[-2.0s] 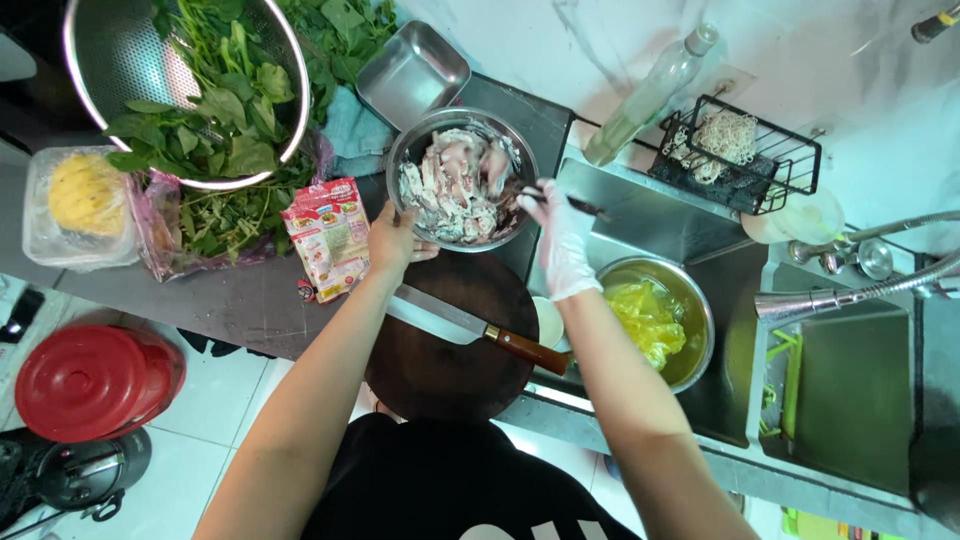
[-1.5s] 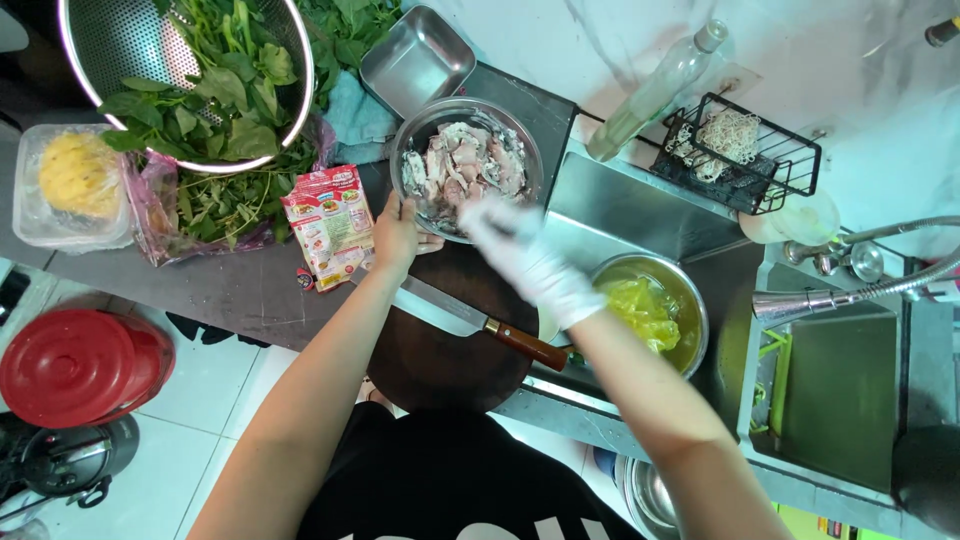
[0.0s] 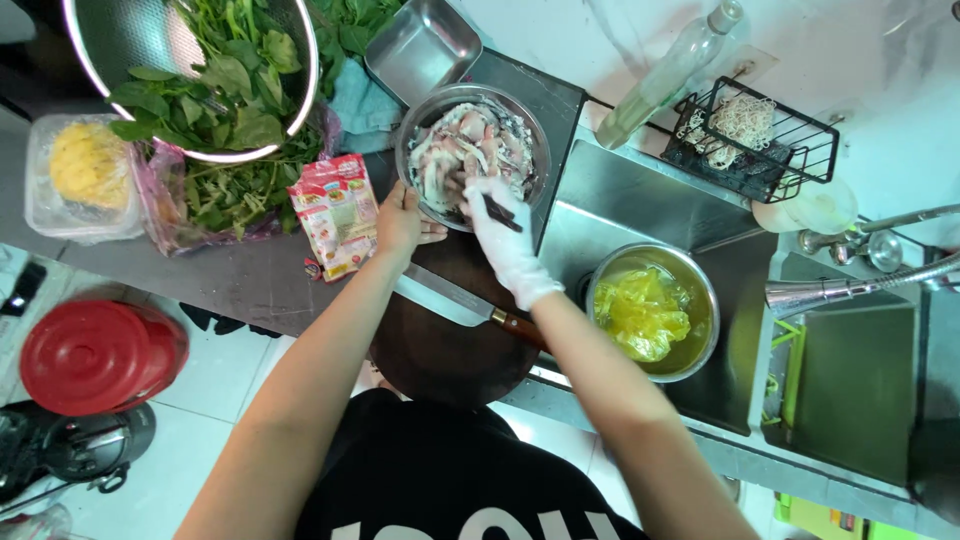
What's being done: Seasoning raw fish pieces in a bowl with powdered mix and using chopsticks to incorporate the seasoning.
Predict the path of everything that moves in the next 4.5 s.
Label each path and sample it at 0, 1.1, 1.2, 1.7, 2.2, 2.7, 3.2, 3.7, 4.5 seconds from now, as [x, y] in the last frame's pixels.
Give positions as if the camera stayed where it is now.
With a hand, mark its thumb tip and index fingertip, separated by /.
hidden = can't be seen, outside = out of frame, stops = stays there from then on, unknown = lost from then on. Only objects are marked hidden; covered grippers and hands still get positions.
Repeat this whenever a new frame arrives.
pair of dark chopsticks: [492, 207] [491, 209] [499, 207] [478, 228] [575, 171] [537, 182] [559, 157] [587, 166] [575, 157]
right hand: [471, 195]/[468, 195] [471, 201]/[469, 199] [478, 202]/[477, 205] [462, 214]/[464, 205] [570, 159]/[567, 162] [525, 166]/[517, 169] [533, 152]/[531, 148] [570, 157]/[566, 160] [555, 140]/[552, 151]

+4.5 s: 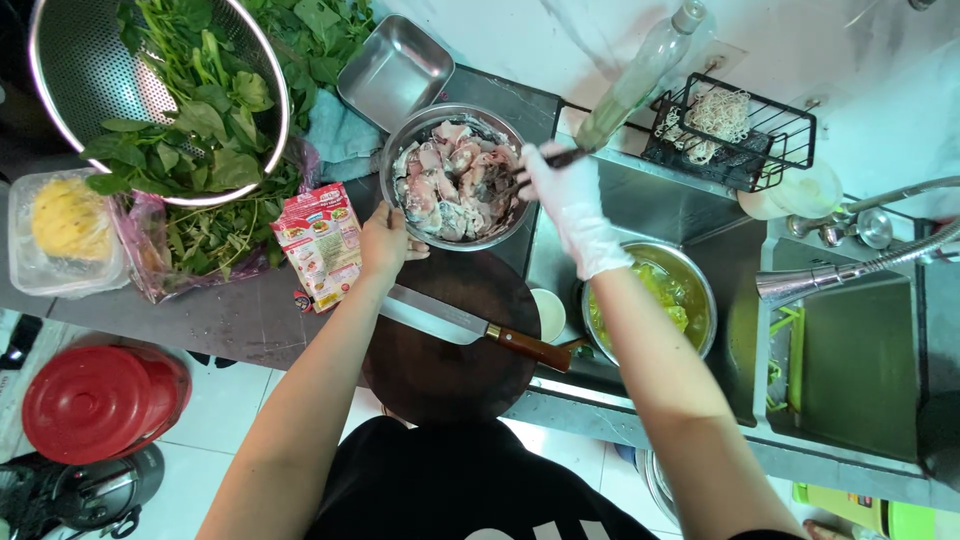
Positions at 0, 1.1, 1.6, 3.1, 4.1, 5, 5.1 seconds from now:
pair of dark chopsticks: [549, 164] [508, 210] [504, 252] [466, 230] [489, 241] [499, 213] [487, 242]
right hand: [528, 149]/[527, 160] [492, 200]/[495, 203] [481, 243]/[480, 240] [448, 221]/[450, 211] [480, 237]/[476, 225] [489, 202]/[489, 205] [484, 225]/[482, 225]

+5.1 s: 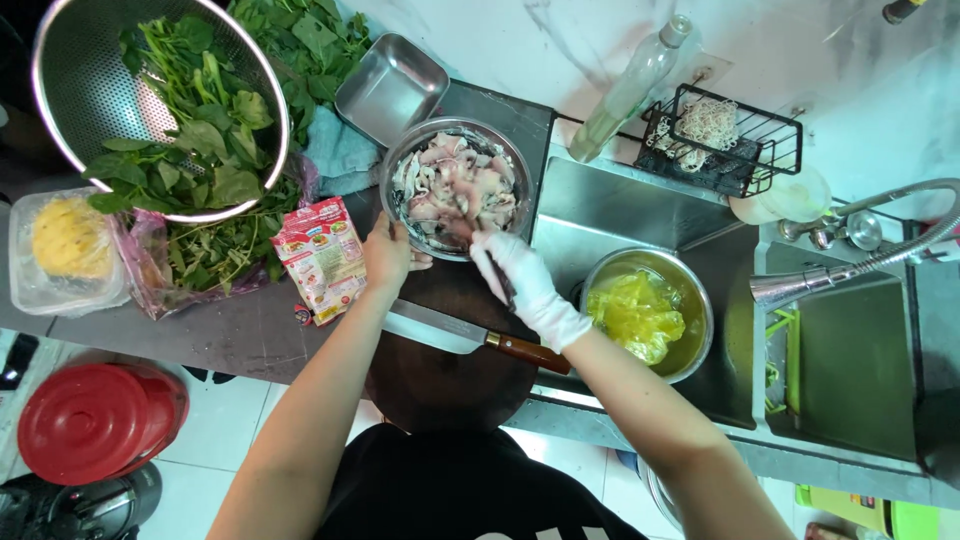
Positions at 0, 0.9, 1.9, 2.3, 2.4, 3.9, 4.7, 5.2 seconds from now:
pair of dark chopsticks: [489, 258] [528, 223] [547, 207] [523, 213] [525, 215] [508, 192] [523, 219] [479, 219]
right hand: [486, 242]/[484, 241] [524, 207]/[519, 211] [539, 197]/[535, 195] [508, 199]/[501, 197] [516, 196]/[509, 194] [506, 181]/[501, 177] [508, 225]/[504, 221] [462, 223]/[461, 216]

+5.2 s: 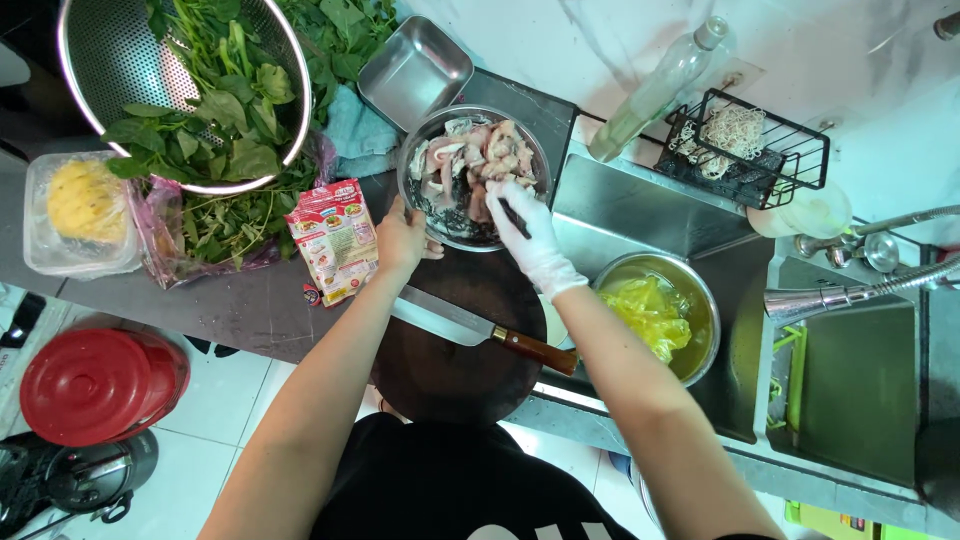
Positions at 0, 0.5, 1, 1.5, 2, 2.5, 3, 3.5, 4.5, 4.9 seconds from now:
round steel bowl of raw fish: [474, 177] [477, 174] [478, 174] [475, 175] [480, 173] [479, 175] [471, 164] [452, 194] [271, 299] [384, 293]
pair of dark chopsticks: [504, 207] [595, 193] [520, 243] [555, 181] [531, 244] [556, 229] [626, 231] [537, 288] [379, 342] [379, 342]
round dark wooden cutting board: [456, 337] [456, 337] [456, 337] [456, 337] [456, 337] [456, 337] [456, 337] [456, 337] [490, 167] [495, 149]
kitchen knife with wooden handle: [485, 328] [485, 328] [485, 328] [485, 328] [485, 328] [485, 328] [485, 328] [492, 271] [505, 163] [520, 148]
left hand: [421, 210]/[416, 194] [421, 207]/[414, 187] [421, 207]/[413, 186] [422, 207]/[414, 188] [427, 206]/[416, 183] [430, 209]/[427, 199] [404, 226]/[409, 212] [382, 276]/[386, 258] [251, 404]/[253, 390] [349, 371]/[351, 352]
right hand: [486, 209]/[486, 202] [566, 189]/[565, 190] [514, 224]/[518, 228] [568, 146]/[554, 165] [543, 226]/[535, 228] [553, 210]/[540, 209] [643, 216]/[619, 208] [511, 288]/[511, 261] [482, 255]/[473, 225] [483, 308]/[487, 240]

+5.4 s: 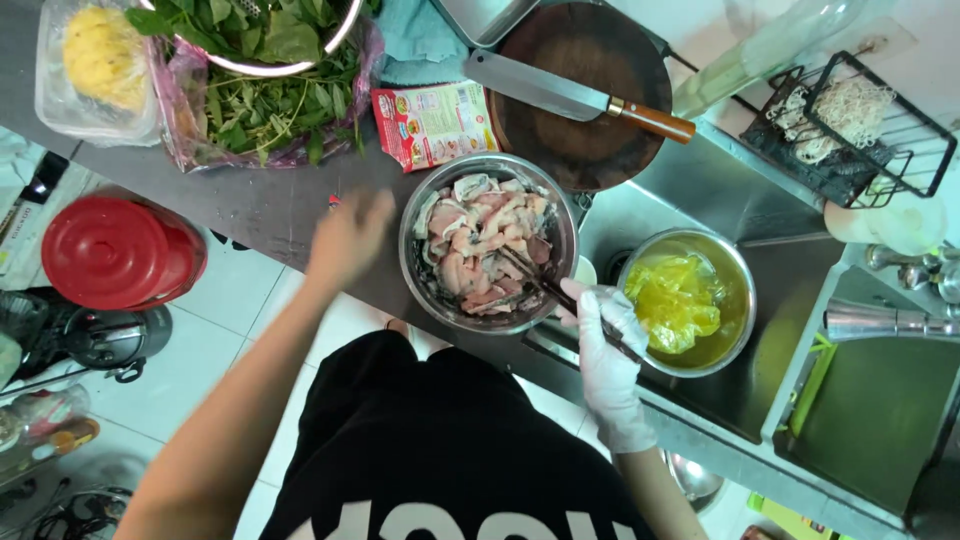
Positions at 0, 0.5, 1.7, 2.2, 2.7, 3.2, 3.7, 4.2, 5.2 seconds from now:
pair of dark chopsticks: [573, 303] [586, 288] [555, 313] stops
red and white seasoning packet: [435, 125] [426, 115] [600, 160] [601, 185] [598, 234] [617, 262] [605, 247] [620, 251] [506, 197]
left hand: [393, 204]/[378, 204] [375, 111]/[375, 118] [490, 137]/[489, 105] [374, 186]/[373, 170] [475, 187]/[477, 152] [555, 220]/[566, 210] [551, 214]/[560, 207] [560, 218]/[566, 208] [445, 176]/[445, 162]
right hand: [586, 292]/[568, 284] [615, 273]/[592, 272] [628, 182]/[636, 159] [621, 206]/[633, 190] [621, 258]/[629, 243] [622, 278]/[634, 262] [614, 259]/[628, 250] [607, 255]/[618, 234] [520, 195]/[527, 176]

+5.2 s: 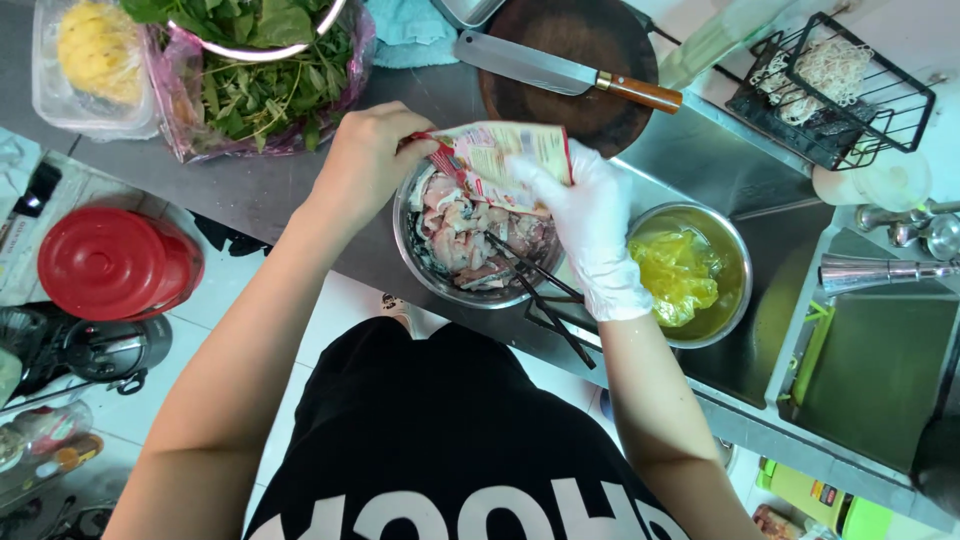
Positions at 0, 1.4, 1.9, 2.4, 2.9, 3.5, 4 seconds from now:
red and white seasoning packet: [498, 164] [560, 226] [581, 184] [591, 175] [562, 181] [556, 183] [549, 177]
left hand: [436, 153]/[436, 139] [506, 213]/[506, 200] [533, 158]/[534, 144] [537, 157]/[541, 143] [503, 154]/[505, 138] [490, 165]/[494, 144] [487, 187]/[475, 179]
right hand: [512, 167]/[518, 149] [559, 229]/[588, 231] [605, 190]/[626, 179] [594, 172]/[619, 161] [578, 216]/[588, 183] [569, 218]/[582, 200] [574, 211]/[583, 188]

